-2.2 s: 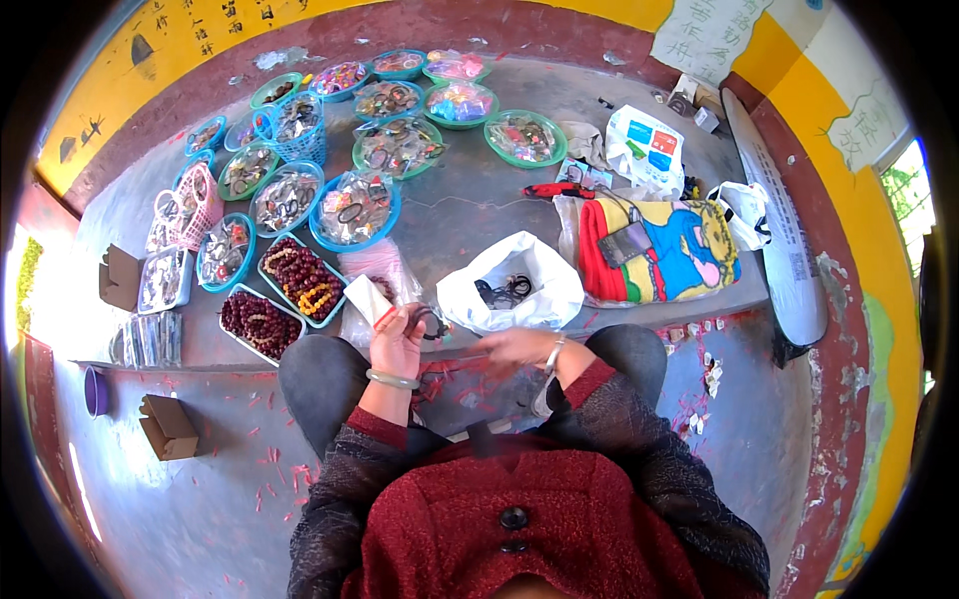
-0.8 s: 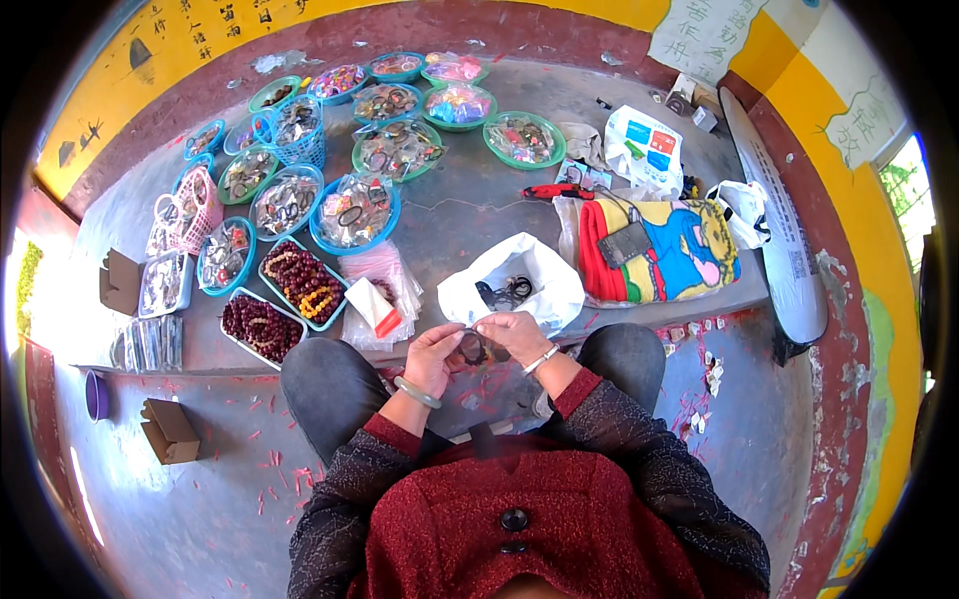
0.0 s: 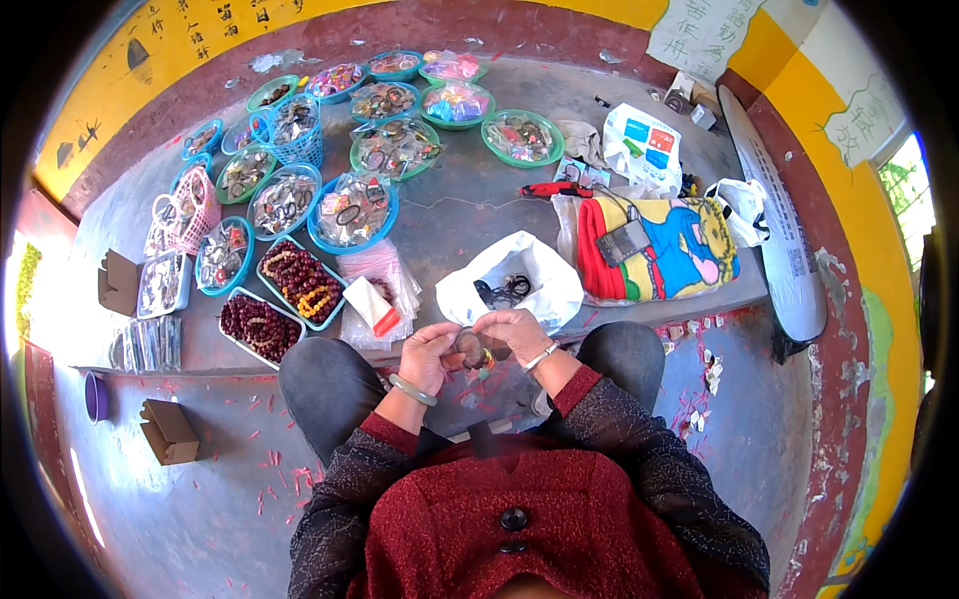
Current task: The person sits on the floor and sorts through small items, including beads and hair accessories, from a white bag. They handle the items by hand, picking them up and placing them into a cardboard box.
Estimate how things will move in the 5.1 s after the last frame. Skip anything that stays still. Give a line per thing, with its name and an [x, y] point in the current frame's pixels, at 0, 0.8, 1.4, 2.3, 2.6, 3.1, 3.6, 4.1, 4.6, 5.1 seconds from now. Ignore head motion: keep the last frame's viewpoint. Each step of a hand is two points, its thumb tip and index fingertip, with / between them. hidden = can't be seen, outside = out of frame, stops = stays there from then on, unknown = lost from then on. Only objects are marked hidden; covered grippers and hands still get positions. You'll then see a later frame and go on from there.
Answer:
dark hair ties in a clear packet: [472, 349] [474, 352] [475, 346] [482, 342] [482, 339] [472, 311] [378, 234] [349, 210] stops
left hand: [450, 334]/[456, 328] [459, 336]/[464, 336] [459, 334]/[464, 334] [460, 333]/[461, 333] [458, 332]/[461, 334] [451, 304]/[455, 308] [363, 232]/[363, 230] [361, 241]/[363, 239] [442, 290]/[451, 293] [345, 284]/[363, 293]
right hand: [485, 329]/[476, 328] [486, 334]/[474, 334] [474, 331]/[474, 333] [487, 321]/[485, 320] [489, 317]/[488, 317] [500, 298]/[492, 299] [494, 315]/[484, 320] [481, 331]/[473, 338] [482, 342]/[477, 350] [477, 364]/[475, 369]

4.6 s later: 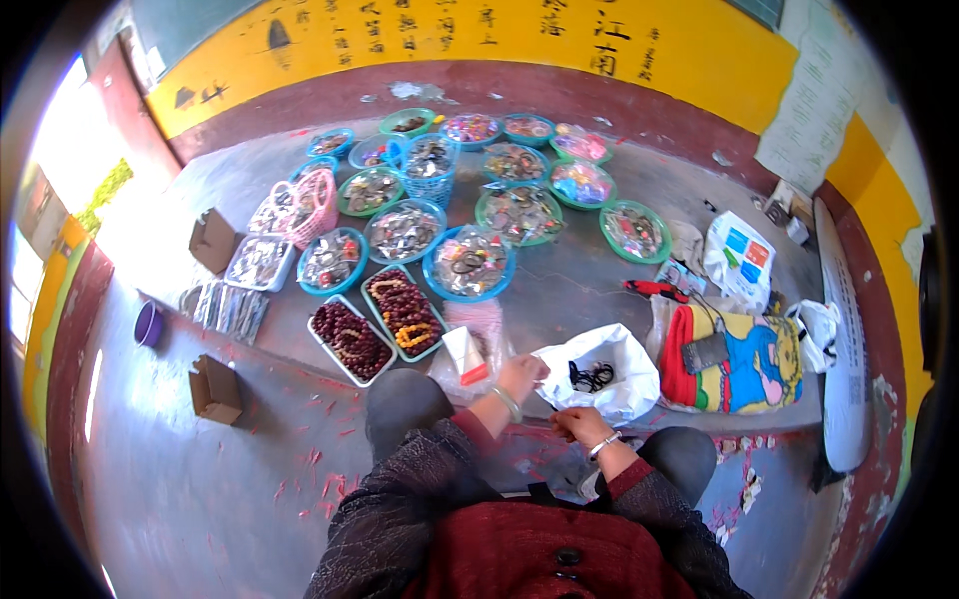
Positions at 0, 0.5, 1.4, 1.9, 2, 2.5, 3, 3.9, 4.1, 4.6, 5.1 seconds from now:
left hand: [538, 360]/[544, 365] [461, 332]/[475, 346] [469, 391]/[456, 388] [471, 390]/[458, 388] [467, 390]/[455, 389] [504, 424]/[494, 415] [521, 430]/[513, 422] [294, 363]/[287, 355] [270, 390]/[260, 388] [236, 418]/[226, 414] [231, 408]/[218, 400]
right hand: [559, 417]/[552, 422] [547, 435]/[544, 439] [639, 408]/[646, 402] [651, 414]/[659, 413] [651, 414]/[659, 413] [652, 411]/[659, 410] [653, 412]/[661, 411] [641, 413]/[650, 412] [644, 421]/[650, 423] [650, 406]/[657, 406] [665, 410]/[664, 409]

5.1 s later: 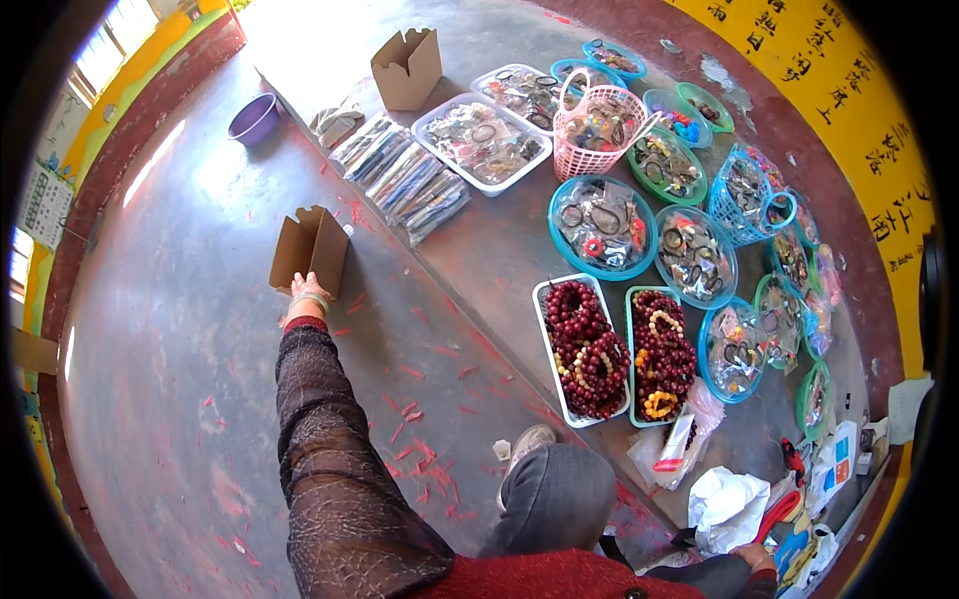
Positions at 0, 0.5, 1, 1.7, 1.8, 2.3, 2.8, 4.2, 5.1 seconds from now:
white pack of small bags with red stripe: [676, 443] [676, 443] [676, 443] [676, 443] [676, 443] [676, 443] [676, 443] [643, 413] [721, 549]
open brown cardboard box: [309, 252] [308, 255] [310, 253] [428, 202] [627, 233] [828, 480] [774, 437] stops
left hand: [320, 297]/[306, 274] [335, 305]/[325, 297] [322, 279]/[327, 275] [376, 286]/[386, 268] [522, 318]/[542, 299] [825, 432]/[813, 439] [770, 386]/[767, 384] [643, 417]/[626, 405] [712, 541]/[720, 532]
right hand: [732, 556]/[729, 553] [733, 555]/[730, 554] [727, 558]/[725, 557] [726, 560]/[723, 556] [727, 561]/[724, 558] [738, 574]/[732, 571] [736, 584]/[729, 586] [666, 563]/[664, 559] [738, 544]/[724, 542]

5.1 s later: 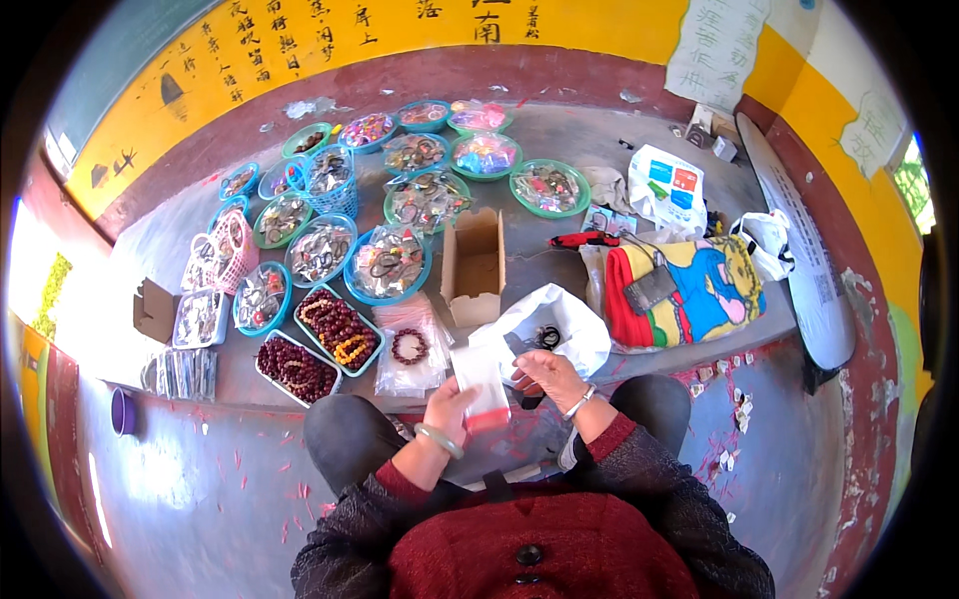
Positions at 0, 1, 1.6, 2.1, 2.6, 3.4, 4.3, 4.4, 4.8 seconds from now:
white pack of small bags with red stripe: [479, 386] [492, 397] [507, 399] [409, 352] [415, 360] stops
small clear plastic bag: hidden [494, 384] [516, 379] [529, 344] [518, 365] [506, 396] stops
left hand: [478, 388]/[481, 373] [492, 399]/[495, 387] [505, 421]/[506, 394] [419, 358]/[405, 350] [504, 373]/[507, 364] [491, 392]/[497, 391] stops
right hand: [518, 363]/[516, 373] [511, 374]/[512, 368] [532, 351]/[533, 349] [546, 341]/[546, 343] [529, 354]/[532, 351] [520, 393]/[518, 393] [516, 398]/[516, 397] stops

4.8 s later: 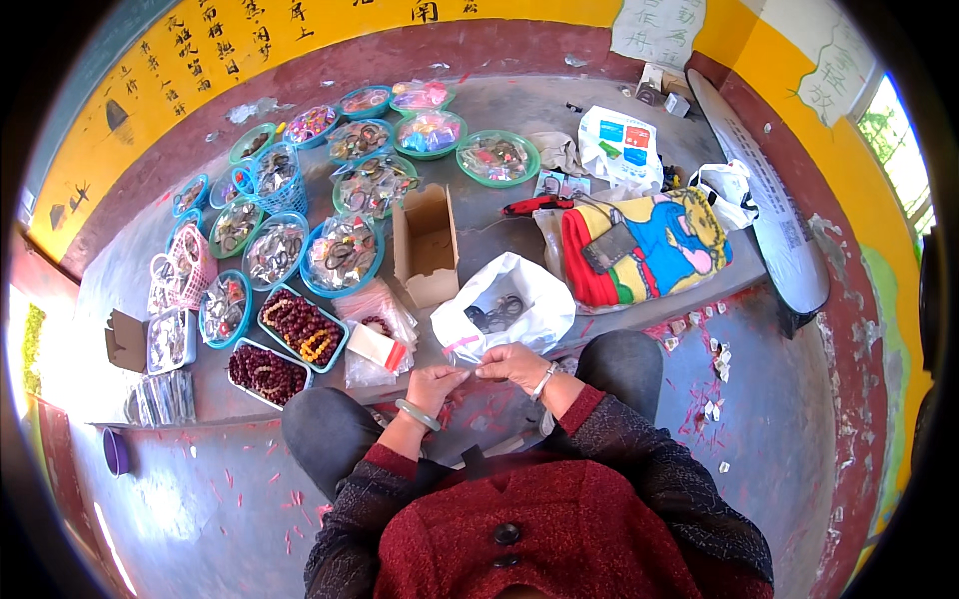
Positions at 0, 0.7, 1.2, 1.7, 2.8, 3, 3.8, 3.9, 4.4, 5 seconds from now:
small clear plastic bag: [468, 365] [468, 372] [474, 382] [474, 382] [473, 390] [475, 390] [466, 379] [462, 379] [451, 367] [470, 378]
left hand: [463, 373]/[466, 373] [468, 384]/[467, 380] [472, 388]/[472, 384] [475, 395]/[477, 382] [481, 409]/[481, 400] [486, 407]/[485, 400] [464, 375]/[468, 370] [460, 372]/[464, 368] [448, 363]/[448, 360] [465, 379]/[464, 370]
right hand: [478, 372]/[477, 368] [479, 376]/[478, 362] [483, 384]/[484, 381] [482, 386]/[482, 381] [477, 389]/[475, 391] [479, 391]/[474, 391] [475, 389]/[475, 388] [473, 390]/[472, 388] [485, 331]/[476, 328] [510, 305]/[509, 303]

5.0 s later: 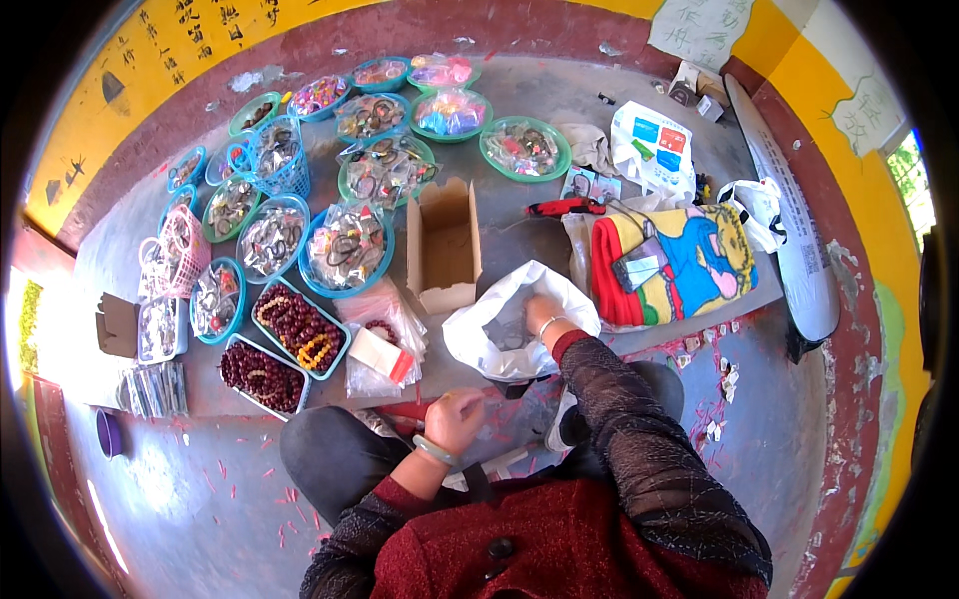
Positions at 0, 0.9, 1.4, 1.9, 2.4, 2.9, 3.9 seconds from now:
black hair ties with gold charm: hidden [518, 368] [491, 397] [494, 395] [492, 400] [495, 403] [481, 372]
left hand: [480, 406]/[479, 395] [468, 396]/[469, 393] [474, 398]/[473, 397] [481, 404]/[484, 396] [488, 412]/[496, 401] [492, 416]/[500, 404] [465, 385]/[480, 379]
right hand: [527, 313]/[526, 309] [527, 367]/[514, 350] [492, 393]/[478, 380] [493, 390]/[481, 379] [494, 396]/[480, 387] [497, 401]/[485, 389] [497, 390]/[491, 382]

